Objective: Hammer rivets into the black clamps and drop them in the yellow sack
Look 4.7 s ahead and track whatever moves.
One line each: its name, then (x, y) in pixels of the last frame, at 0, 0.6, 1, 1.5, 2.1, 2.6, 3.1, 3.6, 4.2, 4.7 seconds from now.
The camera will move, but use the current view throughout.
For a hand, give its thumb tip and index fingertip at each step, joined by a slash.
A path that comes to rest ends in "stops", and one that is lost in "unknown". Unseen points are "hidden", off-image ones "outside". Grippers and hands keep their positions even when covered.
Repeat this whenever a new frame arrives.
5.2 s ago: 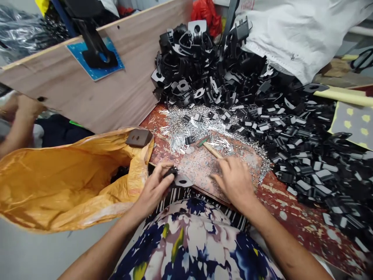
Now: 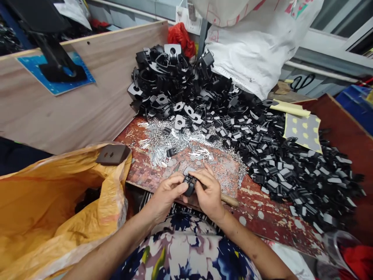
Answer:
black clamp with round hole: (189, 181) (186, 184) (188, 174) (190, 173) (200, 182) (194, 178) (194, 175) (191, 176) (185, 180) (178, 176)
left hand: (190, 183)/(189, 191) (187, 182)/(189, 188) (187, 182)/(187, 186) (194, 185)/(191, 189) (206, 197)/(198, 204) (201, 186)/(190, 194) (194, 181)/(185, 189) (183, 170)/(186, 177) (183, 171)/(186, 176) (182, 170)/(177, 179)
right hand: (195, 179)/(186, 175) (192, 180)/(183, 176) (207, 170)/(199, 166) (219, 155)/(219, 157) (206, 197)/(207, 196) (202, 184)/(200, 181) (227, 166)/(220, 163) (219, 171)/(207, 167) (192, 180)/(182, 175) (176, 184)/(176, 189)

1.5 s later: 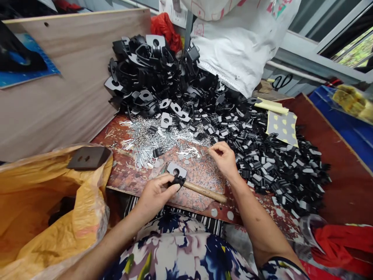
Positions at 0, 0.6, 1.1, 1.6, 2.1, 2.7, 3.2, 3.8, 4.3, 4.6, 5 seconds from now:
wooden-handled hammer: (195, 187) (195, 187) (195, 187) (195, 187) (195, 187) hidden hidden (175, 182) (178, 183) (168, 191) (162, 189)
black clamp with round hole: (177, 174) (187, 182) (181, 179) (181, 176) (178, 178) (170, 182) (164, 178) (135, 196) (140, 193) stops
left hand: (181, 186)/(178, 191) (193, 198)/(185, 206) (189, 186)/(177, 195) (181, 182)/(171, 191) (169, 172)/(172, 178) (168, 172)/(173, 178) (167, 172)/(163, 182) (131, 193)/(140, 192) (137, 190)/(141, 199) (134, 189)/(135, 202) (132, 189)/(135, 202)
right hand: (206, 153)/(206, 156) (193, 198)/(195, 196) (189, 185)/(187, 181) (215, 164)/(208, 161) (206, 170)/(194, 167) (178, 182)/(167, 177) (161, 187)/(162, 192) (187, 184)/(189, 186) (186, 186)/(190, 184) (183, 198)/(168, 185) (178, 198)/(165, 184)

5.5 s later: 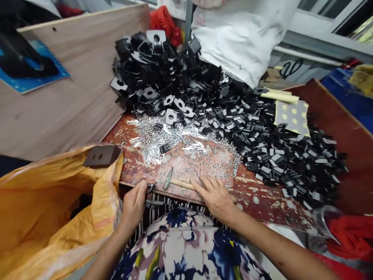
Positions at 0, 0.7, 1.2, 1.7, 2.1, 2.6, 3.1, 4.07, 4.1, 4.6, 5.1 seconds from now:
wooden-handled hammer: (188, 185) (199, 152) (210, 153) stops
black clamp with round hole: (171, 117) (171, 117) (178, 121) (165, 175) (157, 169) (169, 169) (149, 178) (137, 181) (137, 182) (136, 185) (127, 184)
small black clamp lever: (164, 148) (164, 148) (164, 148) (162, 150) (165, 159) (171, 174) (147, 185) hidden hidden hidden hidden
right hand: (201, 192)/(191, 181) (198, 146)/(193, 142) (181, 135)/(178, 138) (165, 151)/(157, 152) (171, 150)/(161, 148) (174, 165)/(165, 167) (153, 180)/(139, 181) (133, 186)/(127, 189) (133, 187)/(127, 190) (137, 160)/(135, 162) (135, 158)/(132, 158)

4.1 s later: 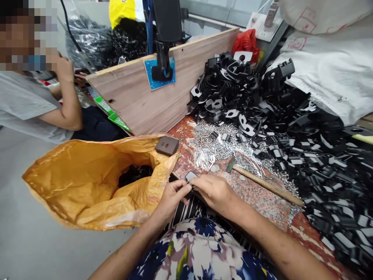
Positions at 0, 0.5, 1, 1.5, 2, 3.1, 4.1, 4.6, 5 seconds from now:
wooden-handled hammer: (263, 184) (263, 184) (263, 184) (263, 184) (263, 184) (252, 180) (237, 199) (242, 185) (263, 174)
black clamp with round hole: (190, 180) (186, 183) (180, 179) (185, 185) (201, 198) (198, 203) (199, 192) (202, 203) hidden
left hand: (193, 186)/(188, 195) (185, 190)/(181, 198) (176, 185)/(174, 190) (172, 180)/(178, 186) (196, 190)/(196, 191) (196, 191)/(199, 192) (196, 184)/(194, 196) (199, 189)/(197, 192) unknown
right hand: (195, 187)/(189, 187) (193, 160)/(189, 161) (190, 157)/(186, 156) (197, 164)/(195, 166) (205, 198)/(204, 204) (260, 187)/(266, 187) (250, 219)/(244, 199) (248, 193)/(246, 179) (244, 135)/(245, 132)

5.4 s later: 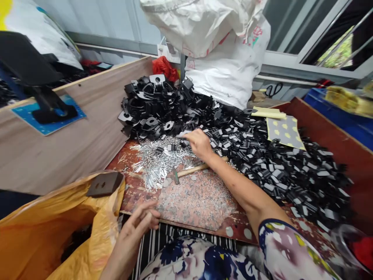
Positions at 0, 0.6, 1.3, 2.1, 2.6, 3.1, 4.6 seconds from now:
wooden-handled hammer: (197, 168) (197, 168) (197, 168) (195, 170) (200, 186) stops
black clamp with round hole: (184, 136) (174, 204) (191, 201) (171, 200) (171, 204) (171, 199) (173, 195)
small black clamp lever: hidden (215, 145) (193, 206) (170, 206) (168, 212) (170, 206) hidden
left hand: (154, 211)/(157, 201) (165, 206)/(169, 205) (192, 205)/(192, 208) (170, 207)/(170, 210) (169, 211)/(169, 216) (174, 208)/(171, 214) (168, 195)/(169, 199)
right hand: (189, 139)/(181, 140) (214, 140)/(218, 141) (195, 195)/(185, 195) (205, 165)/(204, 168) (197, 165)/(193, 164) (194, 163)/(195, 168) (176, 200)/(176, 205)

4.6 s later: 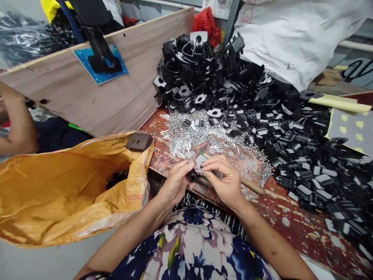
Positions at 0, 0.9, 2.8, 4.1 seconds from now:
black clamp with round hole: (198, 166) (179, 184) hidden hidden
black clamp with round hole: (214, 113) (214, 113) (215, 113) (198, 166)
left hand: (196, 164)/(195, 169) (175, 183)/(170, 177) (140, 174)/(141, 171) (196, 173)/(194, 179)
right hand: (203, 171)/(202, 174) (205, 179)/(199, 176) (220, 125)/(214, 120) (219, 141)/(210, 139)

